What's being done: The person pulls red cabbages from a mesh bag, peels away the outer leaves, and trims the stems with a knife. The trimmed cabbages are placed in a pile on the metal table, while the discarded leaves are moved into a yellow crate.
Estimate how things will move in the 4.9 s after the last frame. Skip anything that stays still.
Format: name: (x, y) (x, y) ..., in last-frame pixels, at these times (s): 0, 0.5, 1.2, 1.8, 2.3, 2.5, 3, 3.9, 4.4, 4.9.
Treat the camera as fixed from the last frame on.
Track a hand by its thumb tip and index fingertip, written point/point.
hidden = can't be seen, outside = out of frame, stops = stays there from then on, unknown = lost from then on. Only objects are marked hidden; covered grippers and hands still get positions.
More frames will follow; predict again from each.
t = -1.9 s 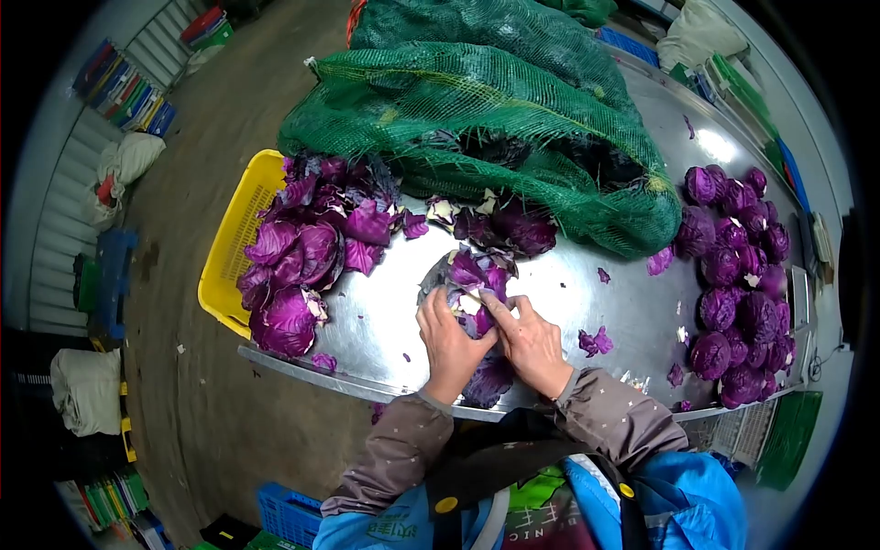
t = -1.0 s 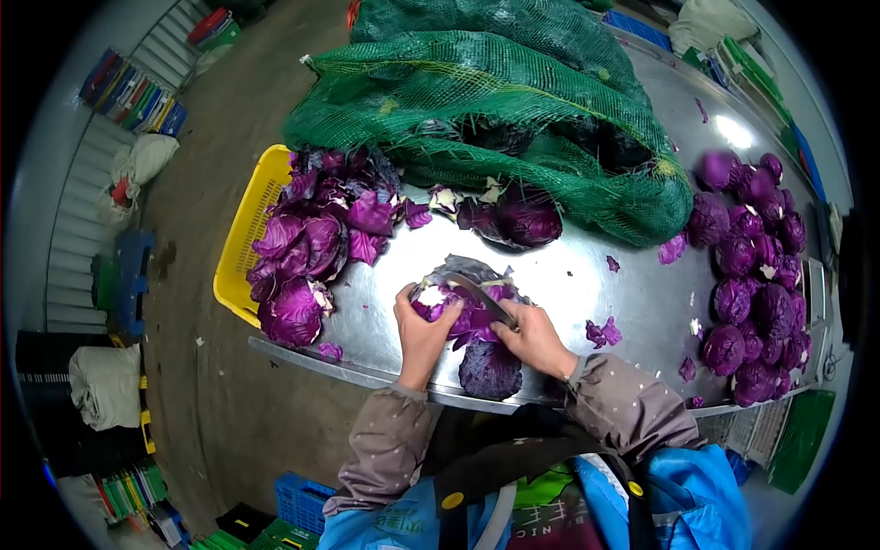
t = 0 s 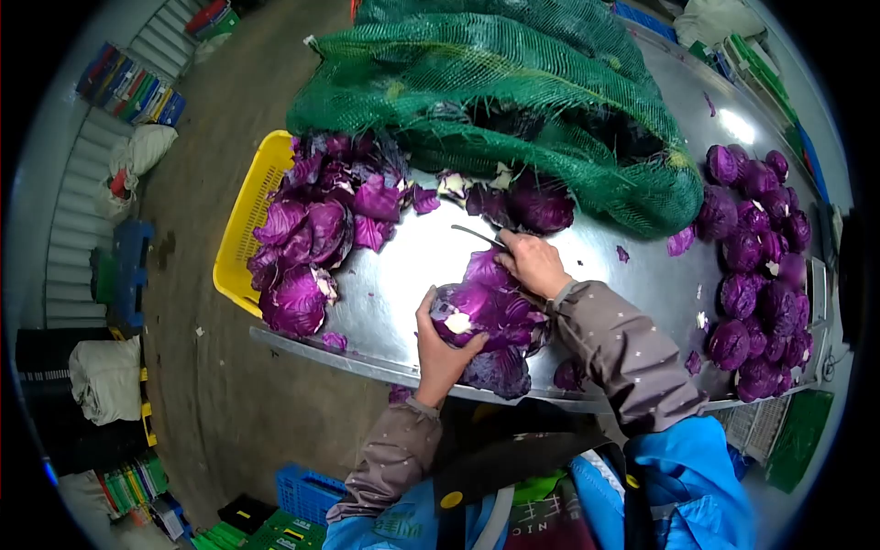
curved knife: (484, 238) (459, 291) (456, 279) (459, 270) (440, 274) (476, 285) (468, 264) (416, 273) (528, 244) (455, 316)
red cabbage: (462, 313) (458, 303) (450, 325) (453, 324) (420, 312) (422, 312) (399, 310) (360, 312) (456, 291) (466, 300)
left hand: (486, 334)/(433, 291) (486, 318)/(436, 281) (469, 348)/(424, 312) (469, 348)/(441, 297) (445, 334)/(398, 283) (448, 335)/(392, 287) (413, 322)/(366, 287) (335, 332)/(387, 284) (403, 284)/(453, 269) (425, 295)/(461, 282)
right hand: (501, 258)/(503, 241) (480, 311)/(466, 290) (458, 319)/(474, 280) (463, 303)/(478, 282) (449, 319)/(470, 292) (470, 301)/(492, 294) (472, 307)/(475, 301) (429, 317)/(424, 267) (498, 298)/(493, 261) (518, 326)/(480, 307)

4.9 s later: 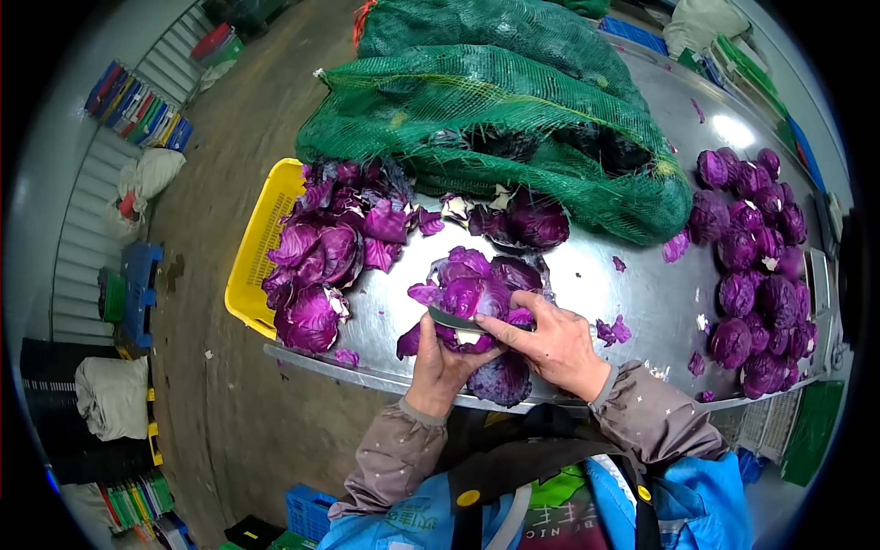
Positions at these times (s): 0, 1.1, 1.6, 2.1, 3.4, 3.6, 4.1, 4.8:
curved knife: (461, 323) (431, 340) (532, 214) (480, 286) (625, 272) (648, 300) (817, 335) (818, 322)
red cabbage: (470, 311) (457, 329) (457, 348) (437, 321) (529, 345) (623, 316) (823, 308) (812, 311)
snack in clear plastic wrapper: (656, 373) (656, 373) (656, 373) (656, 373) hidden hidden (650, 385) (637, 390)
left hand: (433, 307)/(466, 295) (417, 313)/(432, 294) (435, 346)/(437, 304) (387, 320)/(418, 295) (528, 324)/(544, 278) (631, 291)/(618, 270) (663, 384)/(673, 356) (639, 389)/(651, 372)
right hand: (519, 331)/(482, 313) (481, 344)/(444, 326) (527, 244)/(526, 249) (478, 333)/(490, 327) (610, 289)/(627, 261) (657, 319)/(642, 281) (823, 330)/(816, 322) (810, 322)/(815, 331)

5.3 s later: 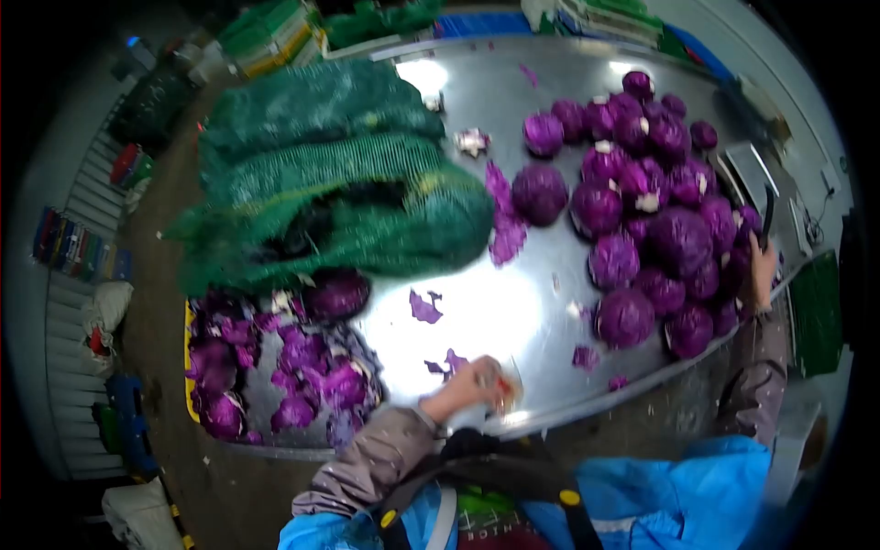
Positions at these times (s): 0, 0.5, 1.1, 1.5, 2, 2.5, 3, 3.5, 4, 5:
curved knife: (767, 220) (434, 329) (314, 363) (317, 371) (326, 373) (360, 371) (427, 359) (527, 366) (570, 347) (275, 198)
snack in clear plastic wrapper: (500, 390) (365, 379) (284, 422) (222, 498) (245, 503) (271, 507) (302, 511) (501, 394) (529, 393) hidden
left hand: (498, 396)/(498, 373) (364, 381)/(370, 349) (284, 415)/(286, 387) (204, 488)/(218, 484) (180, 502)/(196, 509) (188, 500)/(198, 508) (269, 514)/(284, 487) (485, 404)/(478, 372) (243, 214)/(232, 212) (267, 245)/(226, 237)
right hand: (751, 235)/(753, 233) (421, 386)/(420, 360) (300, 412)/(306, 404) (304, 418)/(304, 408) (314, 417)/(315, 409) (343, 415)/(343, 409) (397, 407)/(397, 396) (503, 402)/(524, 371) (556, 380)/(570, 358) (261, 212)/(279, 205)

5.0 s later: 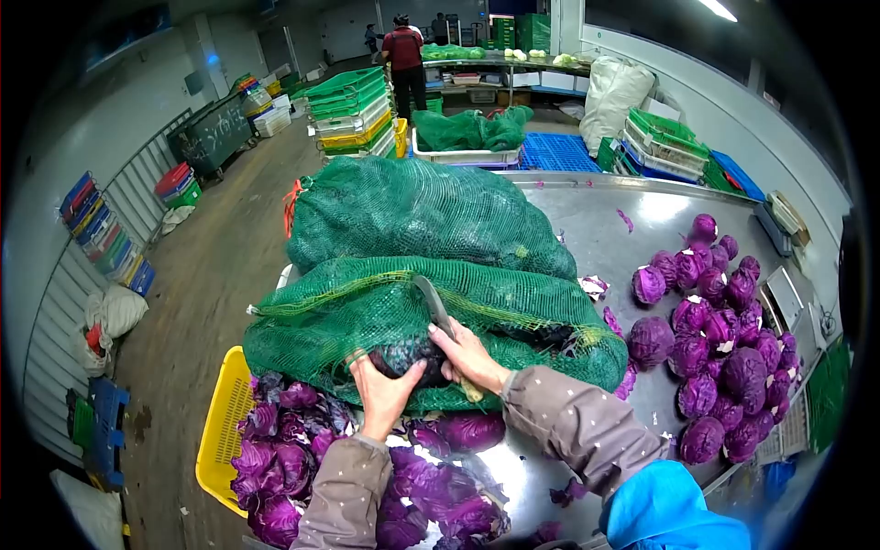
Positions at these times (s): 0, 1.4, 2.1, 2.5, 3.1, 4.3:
curved knife: (440, 316) (472, 502) (441, 496) (428, 492) (443, 435) (427, 452)
red cabbage with dark outer leaves: (408, 362) (397, 536) (424, 521) (411, 539) outside (385, 499)
left hand: (418, 365)/(358, 340) outside/(362, 524) (457, 535)/(401, 507) outside/(382, 531) outside/(421, 549) (393, 521)/(346, 486)
right hand: (430, 330)/(433, 322) (494, 530)/(478, 511) (476, 501)/(469, 495) (476, 486)/(467, 480) (475, 450)/(468, 443) (445, 479)/(437, 472)

